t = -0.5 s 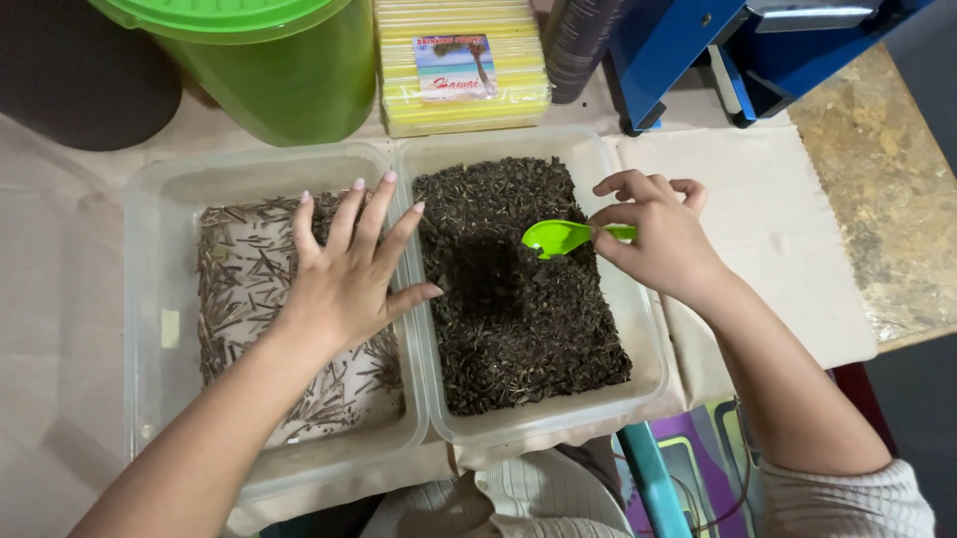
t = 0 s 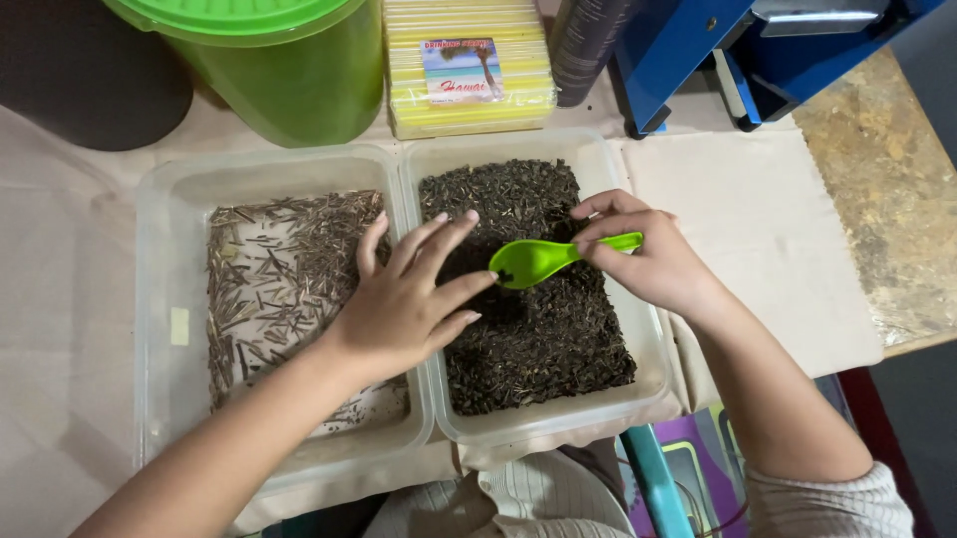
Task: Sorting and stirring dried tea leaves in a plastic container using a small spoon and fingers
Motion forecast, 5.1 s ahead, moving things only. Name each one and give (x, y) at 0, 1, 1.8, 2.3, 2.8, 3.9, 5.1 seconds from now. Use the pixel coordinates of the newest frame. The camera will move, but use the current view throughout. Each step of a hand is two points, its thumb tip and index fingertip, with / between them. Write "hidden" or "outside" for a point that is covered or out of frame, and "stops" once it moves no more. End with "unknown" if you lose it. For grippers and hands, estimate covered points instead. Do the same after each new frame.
small green plastic spoon: (559, 254) (586, 180) (585, 215) (572, 231) (526, 276) (557, 240) (528, 200)
left hand: (474, 312)/(489, 275) (334, 257)/(355, 240) (404, 261)/(395, 208) (436, 268)/(443, 235) (466, 316)/(471, 302) (319, 293)/(329, 268) (332, 295)/(410, 233)
right hand: (589, 250)/(574, 250) (597, 192)/(608, 188) (606, 224)/(606, 221) (593, 228)/(588, 234) (549, 265)/(542, 266) (581, 236)/(578, 239) (551, 177)/(574, 183)

